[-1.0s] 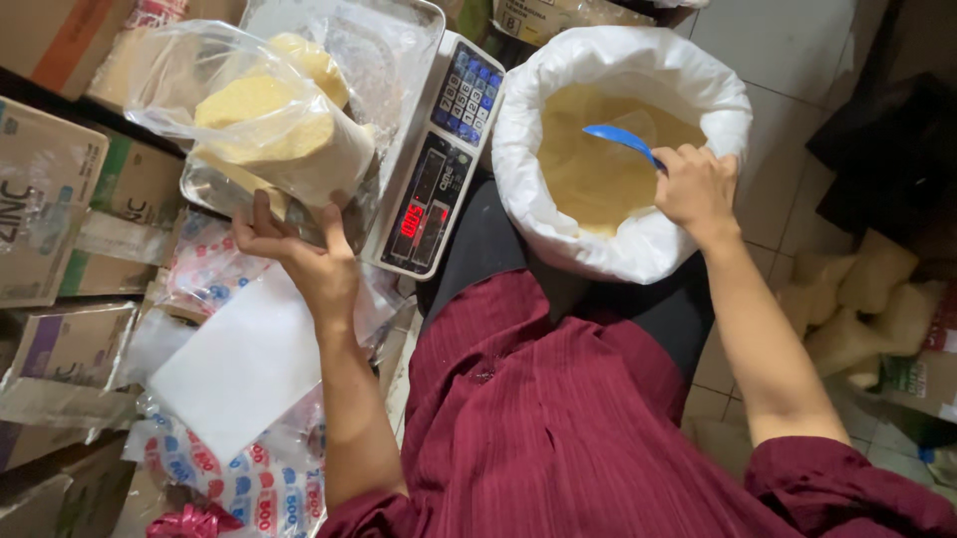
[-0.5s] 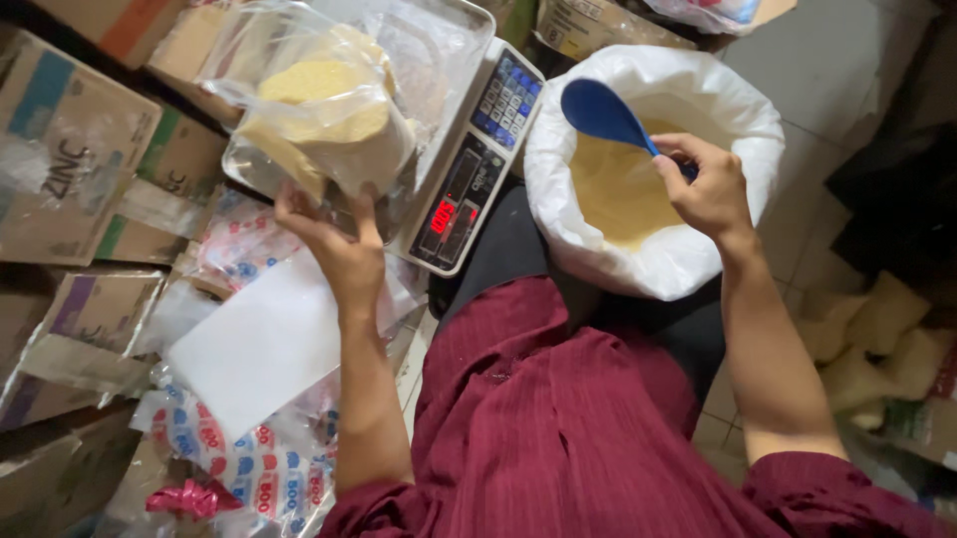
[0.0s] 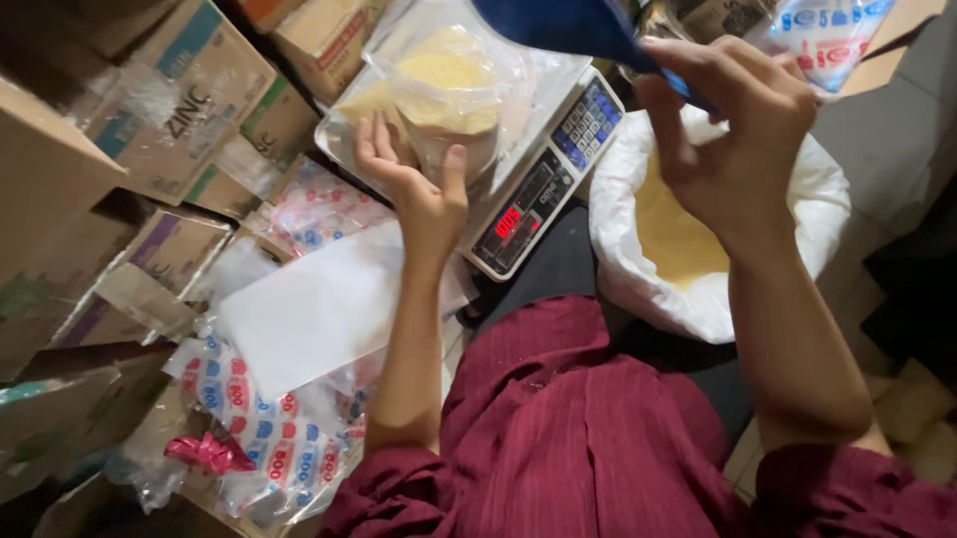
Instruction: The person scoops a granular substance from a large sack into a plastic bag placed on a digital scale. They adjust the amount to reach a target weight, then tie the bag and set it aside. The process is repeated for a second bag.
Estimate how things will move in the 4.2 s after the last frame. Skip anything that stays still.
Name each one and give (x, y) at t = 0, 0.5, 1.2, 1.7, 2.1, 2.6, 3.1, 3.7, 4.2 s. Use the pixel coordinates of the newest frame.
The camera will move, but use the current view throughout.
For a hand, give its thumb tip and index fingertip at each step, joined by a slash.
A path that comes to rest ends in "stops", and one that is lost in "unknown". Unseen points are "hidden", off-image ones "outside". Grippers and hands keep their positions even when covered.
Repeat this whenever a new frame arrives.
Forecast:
blue plastic scoop: (591, 33) (462, 57) (509, 55) (710, 137) (754, 201) (692, 182) (612, 216) (352, 266) (335, 272)
left hand: (455, 151)/(365, 118) (463, 135)/(374, 98) (462, 155)/(371, 114) (464, 204)/(394, 176) (493, 207)/(431, 175) (583, 360)/(600, 322) (459, 362)/(454, 348) (365, 316)/(346, 296) (422, 334)/(420, 323)
right hand: (664, 93)/(658, 63) (506, 73)/(522, 77) (577, 71)/(580, 67) (774, 169)/(772, 166) (778, 242)/(782, 231) (734, 227)/(732, 222) (667, 241)/(666, 239) (400, 299)/(392, 284) (567, 410)/(569, 386)

